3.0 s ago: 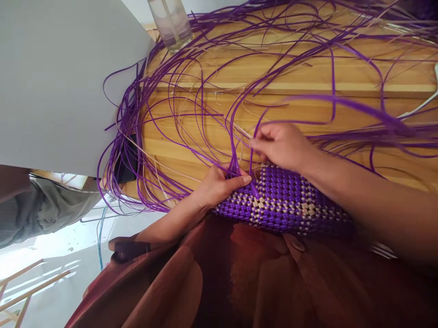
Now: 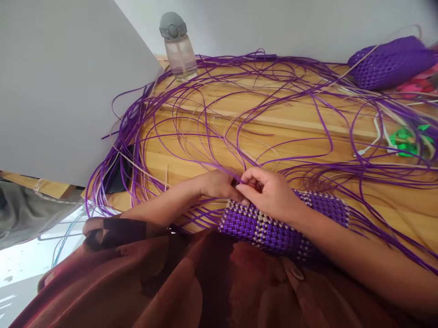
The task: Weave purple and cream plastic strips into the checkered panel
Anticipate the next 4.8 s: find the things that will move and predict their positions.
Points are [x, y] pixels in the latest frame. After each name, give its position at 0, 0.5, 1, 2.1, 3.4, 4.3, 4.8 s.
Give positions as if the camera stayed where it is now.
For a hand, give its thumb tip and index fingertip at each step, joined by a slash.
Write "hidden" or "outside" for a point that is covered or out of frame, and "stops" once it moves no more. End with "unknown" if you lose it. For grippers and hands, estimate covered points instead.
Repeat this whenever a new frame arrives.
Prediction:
purple and cream checkered woven panel: [282, 228] [279, 221] [279, 222] [270, 224] [270, 228] [268, 221] [269, 222]
purple plastic weaving strip: [238, 180] [314, 163] [288, 152] [260, 184] [248, 186] [253, 174] [243, 183]
right hand: [241, 184]/[244, 185] [370, 132]/[384, 130] [326, 161]/[310, 158] [264, 189]/[263, 190] [247, 190]/[246, 188] [255, 183]/[252, 187] [245, 181]/[243, 184]

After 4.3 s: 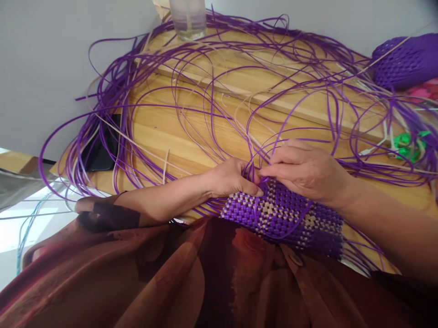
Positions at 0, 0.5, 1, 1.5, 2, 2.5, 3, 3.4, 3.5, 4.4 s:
purple and cream checkered woven panel: [283, 214] [283, 215] [280, 219] [280, 219] [281, 217] [279, 204] [280, 215] [283, 212] [283, 212] [280, 215]
purple plastic weaving strip: [268, 164] [257, 172] [263, 181] [260, 189] [259, 192] [270, 207] [270, 183] [262, 175] [263, 166] [265, 176]
left hand: [266, 196]/[256, 187] [264, 194]/[257, 187] [265, 197]/[262, 181] [268, 192]/[259, 185] [267, 185]/[259, 182] [266, 186]/[257, 185] [268, 188]/[258, 184] [273, 188]/[261, 186] stops
right hand: [270, 173]/[264, 178] [260, 170]/[256, 173] [272, 181]/[274, 184] [265, 183]/[269, 187] [266, 183]/[271, 188] [282, 222]/[273, 214] [279, 187]/[273, 195] [267, 174]/[266, 180] [271, 170]/[267, 170] [267, 179]/[268, 181]

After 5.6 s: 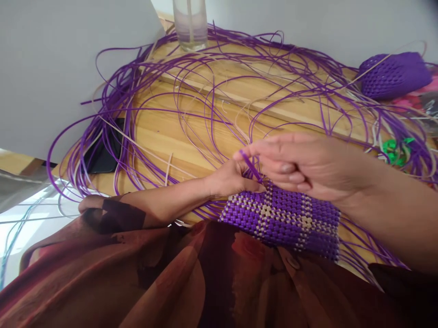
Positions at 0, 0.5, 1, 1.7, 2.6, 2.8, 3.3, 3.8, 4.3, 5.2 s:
purple and cream checkered woven panel: hidden [281, 214] [282, 212] [288, 211] [285, 211] [284, 214] [283, 209] [285, 203] [285, 201] [283, 209]
purple plastic weaving strip: [250, 166] hidden hidden [247, 124] [238, 103] [243, 126] [242, 118] [252, 150] [250, 137] [278, 112]

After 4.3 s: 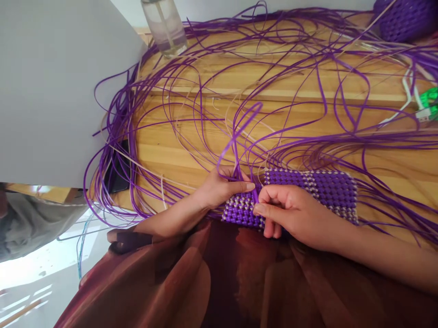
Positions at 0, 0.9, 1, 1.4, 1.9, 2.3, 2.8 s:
purple and cream checkered woven panel: [290, 193] [288, 202] [289, 200] [287, 206] [287, 203] [287, 203] [289, 219]
purple plastic weaving strip: [241, 132] [269, 97] [281, 110] [261, 148] [270, 102] [289, 136] [237, 172]
left hand: [257, 187]/[250, 186] [259, 186]/[250, 186] [258, 186]/[250, 186] [258, 186]/[250, 184] [260, 180]/[252, 183] [250, 196]/[255, 185] [248, 194]/[248, 185]
right hand: [253, 207]/[261, 216] [280, 100]/[282, 104] [268, 122]/[270, 129] [244, 157]/[250, 166] [257, 101]/[257, 118] [269, 118]/[271, 130] [250, 194]/[233, 188]

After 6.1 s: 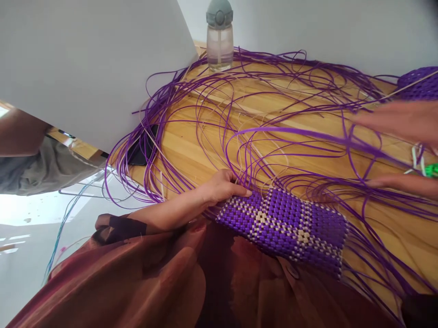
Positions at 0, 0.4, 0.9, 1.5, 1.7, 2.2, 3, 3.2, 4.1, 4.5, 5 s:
purple and cream checkered woven panel: [281, 226] [282, 224] [282, 227] [275, 231] [274, 229] [275, 229] [274, 235] [274, 234] [278, 225] [278, 227] [275, 233]
purple plastic weaving strip: hidden hidden [299, 144] [249, 175] [253, 176] [261, 167] [250, 189] [250, 188] [249, 183] [254, 189] [250, 199]
left hand: [254, 195]/[256, 191] [254, 195]/[257, 193] [254, 194]/[256, 192] [253, 198]/[251, 192] [255, 196]/[250, 190] [253, 197]/[254, 191] [260, 204]/[252, 198] [259, 203]/[249, 197] [258, 202]/[251, 195] [257, 201]/[249, 193] [254, 192]/[250, 191]

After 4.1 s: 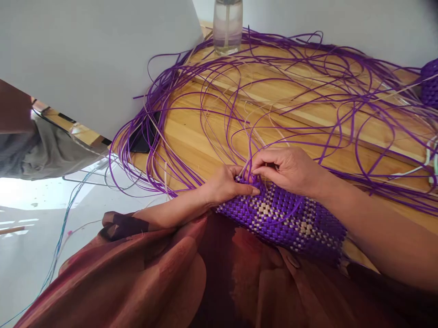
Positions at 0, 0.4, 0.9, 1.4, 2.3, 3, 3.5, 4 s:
purple and cream checkered woven panel: [282, 215] [282, 217] [278, 223] [278, 221] [276, 224] [277, 223] [283, 215] [280, 219]
purple plastic weaving strip: [253, 173] [258, 180] [254, 190] [254, 190] [256, 192] [267, 196] [260, 173] [274, 195]
left hand: [262, 193]/[255, 185] [261, 192]/[253, 184] [259, 182]/[254, 182] [262, 179]/[257, 181] [261, 182]/[256, 184] [263, 182]/[258, 183] stops
right hand: [257, 168]/[253, 173] [265, 177]/[264, 181] [264, 183]/[260, 182] [260, 182]/[261, 183] [270, 188]/[267, 188] [280, 197]/[273, 204] [264, 169]/[261, 176] [286, 202]/[281, 203]

